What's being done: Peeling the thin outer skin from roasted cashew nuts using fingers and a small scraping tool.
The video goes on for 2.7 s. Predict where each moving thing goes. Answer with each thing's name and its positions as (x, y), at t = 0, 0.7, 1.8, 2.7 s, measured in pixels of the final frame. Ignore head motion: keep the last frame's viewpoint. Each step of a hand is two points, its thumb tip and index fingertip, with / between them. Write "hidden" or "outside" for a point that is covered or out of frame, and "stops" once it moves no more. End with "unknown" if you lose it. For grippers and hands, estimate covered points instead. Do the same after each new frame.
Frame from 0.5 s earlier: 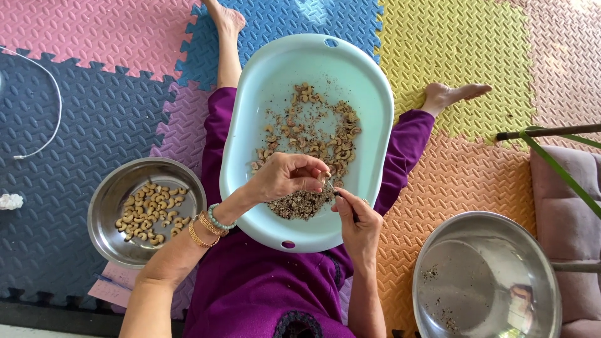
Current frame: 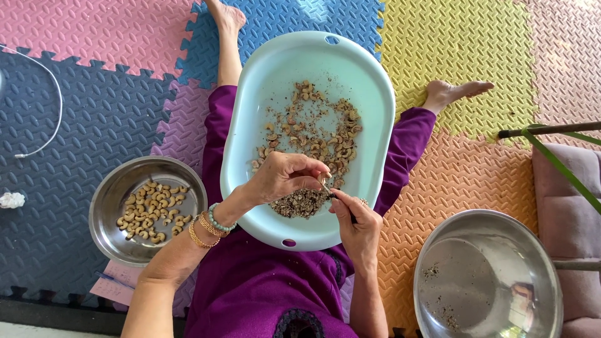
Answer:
roasted cashew nut: (326, 176) (321, 184) (315, 185) (309, 186)
left hand: (321, 185)/(326, 172) (316, 194)/(323, 180) (309, 192)/(317, 177) (304, 191)/(311, 176)
right hand: (336, 201)/(331, 192) (334, 202)/(330, 194) (339, 199)/(335, 189) (322, 197)/(321, 189)

